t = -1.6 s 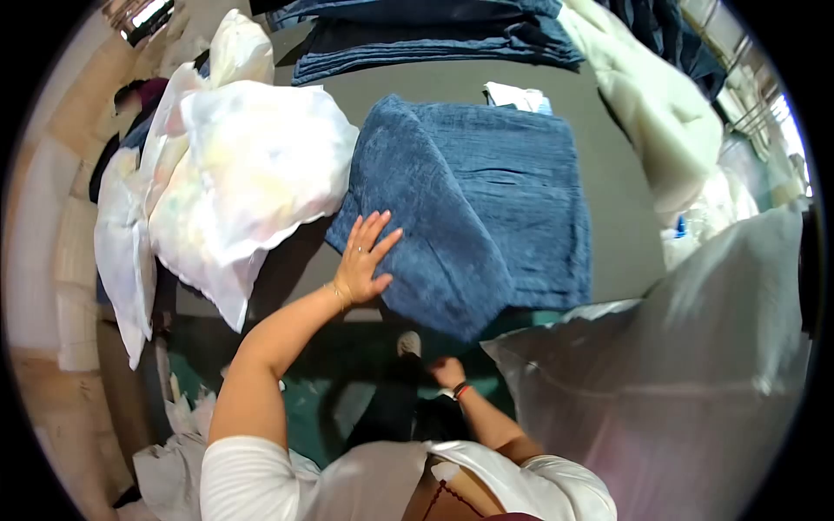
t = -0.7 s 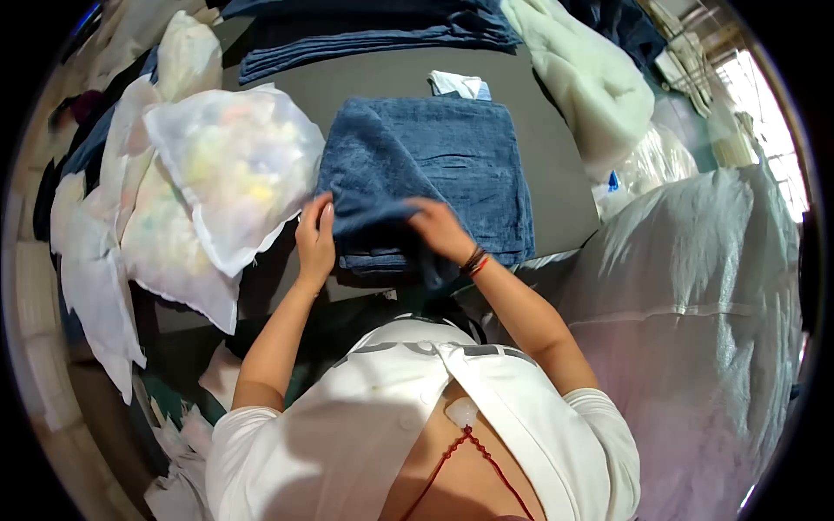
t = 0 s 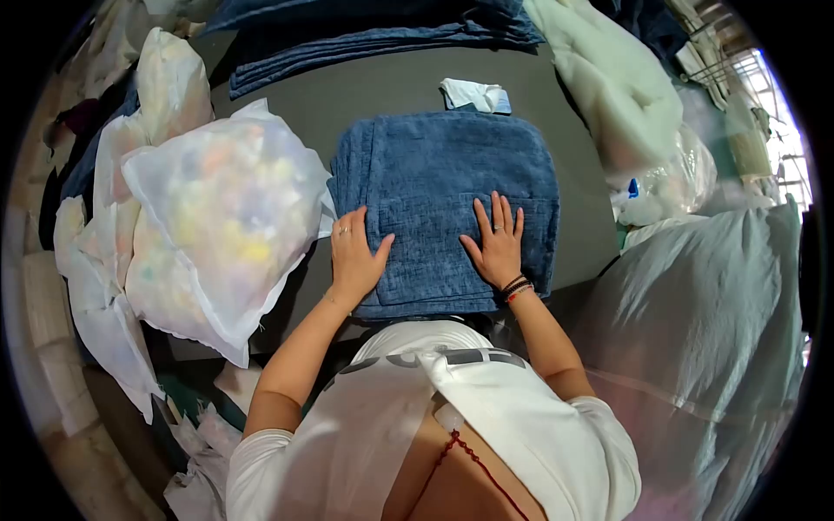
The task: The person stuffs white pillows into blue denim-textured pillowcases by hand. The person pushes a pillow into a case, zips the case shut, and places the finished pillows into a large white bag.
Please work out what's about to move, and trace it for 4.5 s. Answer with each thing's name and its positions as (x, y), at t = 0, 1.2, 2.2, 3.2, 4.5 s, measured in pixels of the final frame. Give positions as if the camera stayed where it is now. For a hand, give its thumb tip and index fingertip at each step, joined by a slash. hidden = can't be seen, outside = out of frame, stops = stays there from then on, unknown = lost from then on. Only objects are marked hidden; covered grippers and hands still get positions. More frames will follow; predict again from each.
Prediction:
blue denim-textured pillowcase: (450, 208) hidden hidden (422, 224) (417, 202)
white pillow with multicolored filling: (228, 215) (418, 200) (436, 220) (536, 236) (506, 270)
left hand: (389, 235)/(363, 204) (304, 194)/(297, 176) (451, 206)/(450, 167) (422, 204)/(416, 197) (443, 245)/(425, 253)
right hand: (466, 233)/(479, 199) (599, 234)/(571, 189) (463, 192)/(476, 166) (576, 211)/(584, 171) (503, 196)/(513, 169)

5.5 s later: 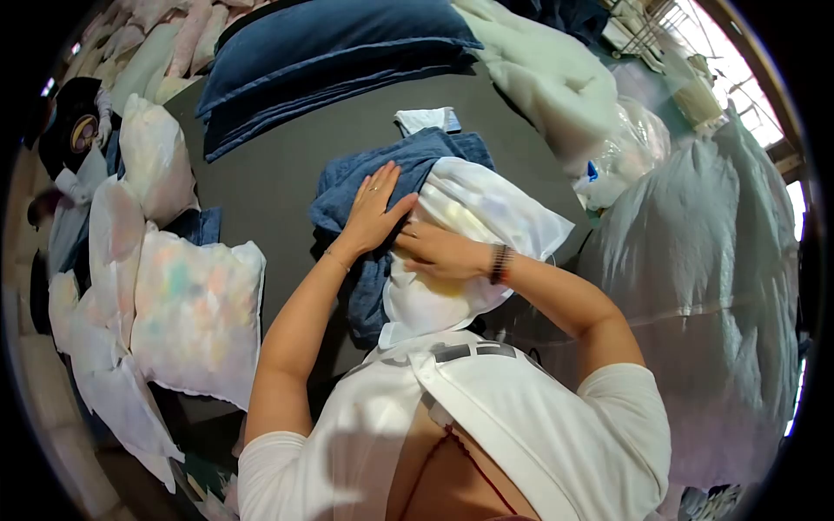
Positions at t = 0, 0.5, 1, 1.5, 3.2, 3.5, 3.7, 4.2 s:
blue denim-textured pillowcase: (378, 185) (419, 166) (416, 181) (462, 214) (373, 245) (375, 235) (383, 247) (392, 256)
white pillow with multicolored filling: (463, 241) (406, 268) (436, 274) (364, 261) (378, 244) (416, 289) (395, 260) hidden
left hand: (413, 196)/(398, 166) (404, 180)/(405, 172) (352, 273)/(339, 267) (300, 235)/(295, 216) (345, 220)/(331, 229) (414, 231)/(399, 244) (374, 221)/(360, 239) (430, 262)/(414, 269)
right hand: (419, 252)/(410, 245) (420, 219)/(429, 222) (512, 233)/(505, 210) (415, 307)/(401, 298) (390, 248)/(376, 230) (373, 213)/(369, 220) (356, 237)/(357, 228) (386, 303)/(382, 305)

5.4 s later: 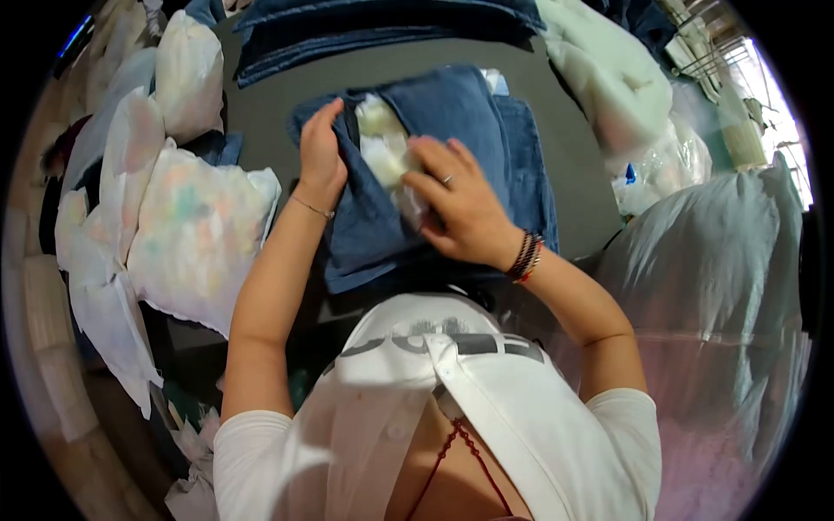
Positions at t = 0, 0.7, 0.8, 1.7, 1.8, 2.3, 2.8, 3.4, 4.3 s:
blue denim-textured pillowcase: (404, 176) (415, 158) (414, 147) (423, 185) (421, 181) (424, 186) (426, 186) (431, 181) (434, 191)
white pillow with multicolored filling: (388, 154) (411, 134) (415, 140) (475, 162) (480, 164) (450, 178) (457, 173) (458, 171) hidden
left hand: (339, 100)/(350, 99) (340, 105)/(339, 115) (357, 92)/(356, 101) (426, 194)/(409, 194) (403, 176)/(392, 176) (358, 174)/(356, 180) (370, 186)/(362, 184) (367, 182)/(361, 176) (361, 215)/(363, 201)
right hand: (431, 206)/(411, 168) (489, 171)/(480, 140) (481, 178)/(461, 148) (418, 183)/(419, 176) (411, 174)/(417, 169) (367, 225)/(374, 203) (372, 204)/(378, 197) (376, 194)/(380, 192) (468, 160)/(471, 162)

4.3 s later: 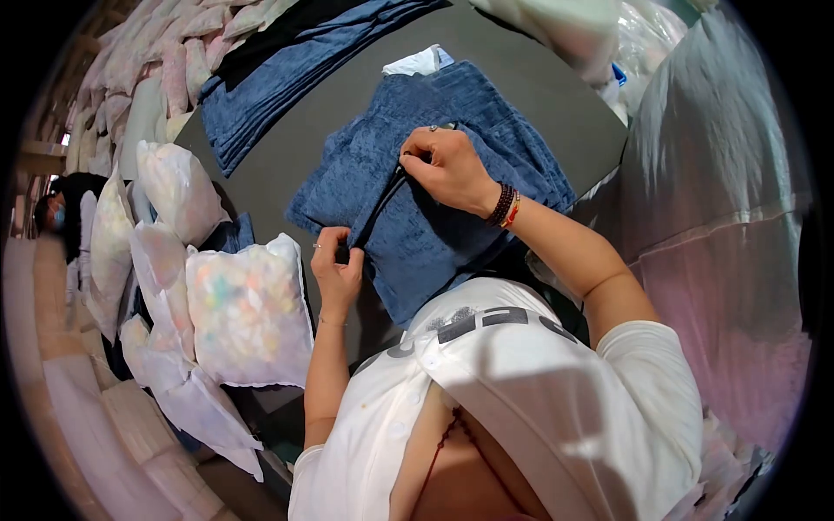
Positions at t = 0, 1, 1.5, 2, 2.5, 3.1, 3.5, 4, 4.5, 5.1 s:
blue denim-textured pillowcase: (397, 195) (432, 188) (443, 173) (445, 190) (430, 188) (429, 198) (427, 198) (437, 194) (425, 199) (394, 183)
left hand: (351, 245)/(347, 233) (461, 141)/(464, 157) (450, 156)/(456, 137) (467, 134)/(461, 131) (462, 122)/(465, 130) (460, 119)/(458, 123) (459, 122)/(457, 122) (426, 196)/(440, 178) (418, 178)/(407, 144) (376, 140)/(374, 117)
right hand: (406, 155)/(411, 155) (428, 201)/(433, 199) (482, 134)/(485, 131) (477, 151)/(478, 144) (474, 131)/(472, 134) (464, 153)/(464, 153) (457, 154)/(460, 147) (469, 158)/(469, 146) (421, 193)/(413, 145) (380, 143)/(377, 114)

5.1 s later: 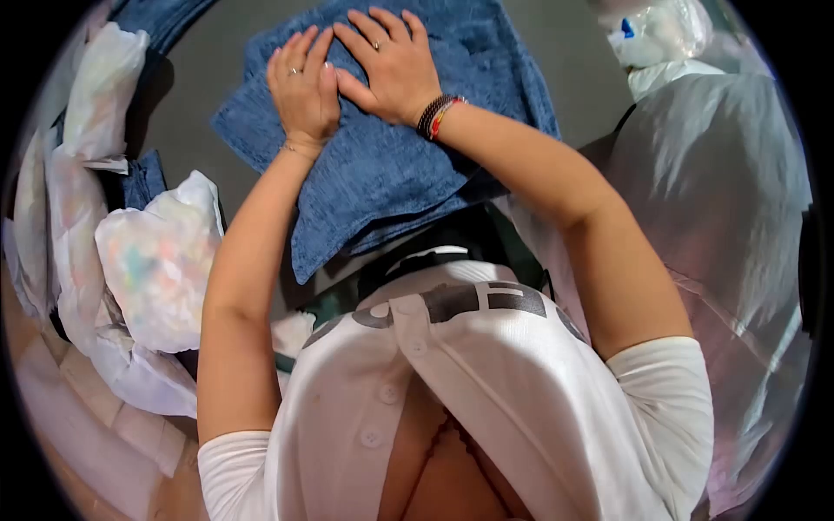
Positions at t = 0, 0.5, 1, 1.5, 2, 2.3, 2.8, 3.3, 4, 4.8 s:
blue denim-textured pillowcase: (352, 130) (387, 153) hidden hidden hidden hidden hidden hidden hidden hidden
white pillow with multicolored filling: (156, 264) (156, 264) (156, 264) (156, 264) (165, 296) (162, 287) (417, 194) (388, 150) (382, 163) (446, 162)
blue denim-textured pillowcase: hidden hidden (408, 97) (408, 97) (408, 97) (408, 97) (408, 97) (408, 97) (408, 97) (362, 115)
left hand: (331, 64)/(332, 28) (299, 192)/(242, 178) (170, 266)/(119, 144) (258, 166)/(263, 148) (182, 245)/(135, 250) (168, 258)/(139, 260) (443, 185)/(408, 81) (372, 133)/(367, 107) (359, 180)/(342, 146) (373, 88)/(367, 73)
right hand: (336, 70)/(339, 25) (449, 91)/(466, 59) unknown

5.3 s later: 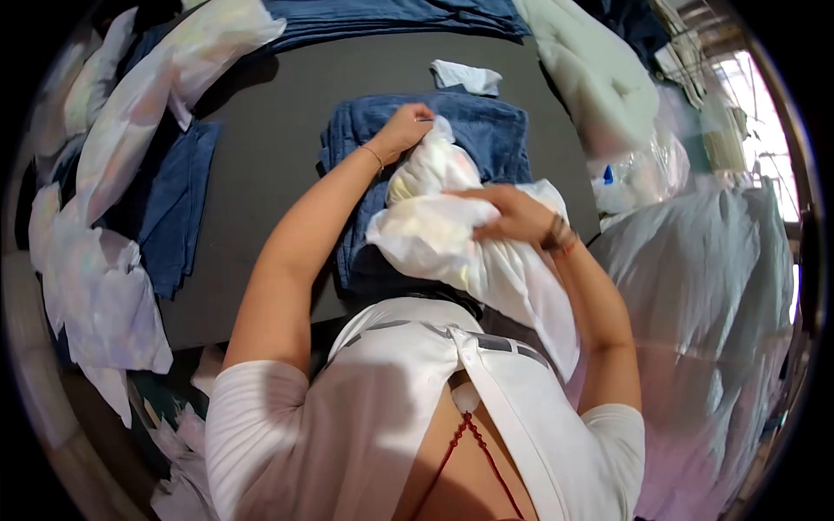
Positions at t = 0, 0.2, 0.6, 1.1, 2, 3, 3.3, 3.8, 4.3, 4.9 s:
white pillow with multicolored filling: (463, 228) (499, 227) (499, 193) (493, 202) (482, 213) (444, 221) (407, 199) (438, 272) (496, 211) (462, 224)
blue denim-textured pillowcase: (417, 163) (455, 127) (423, 163) (413, 152) (418, 123) (453, 119) (487, 141) (422, 279) (472, 274) (460, 193)
left hand: (436, 129)/(432, 125) (421, 154)/(419, 127) (425, 157)/(420, 156) (445, 203)/(432, 208) (466, 125)/(472, 116) (367, 249)/(359, 217) (315, 143)/(308, 136) (455, 185)/(460, 150) (476, 218)/(481, 191) (430, 197)/(430, 175)
right hand: (474, 237)/(448, 194) (496, 194)/(487, 159) (509, 157)/(511, 135) (444, 204)/(446, 185) (516, 145)/(529, 156) (513, 237)/(521, 202) (473, 256)/(469, 214) (448, 224)/(459, 124) (503, 203)/(520, 163) (458, 211)/(460, 209)

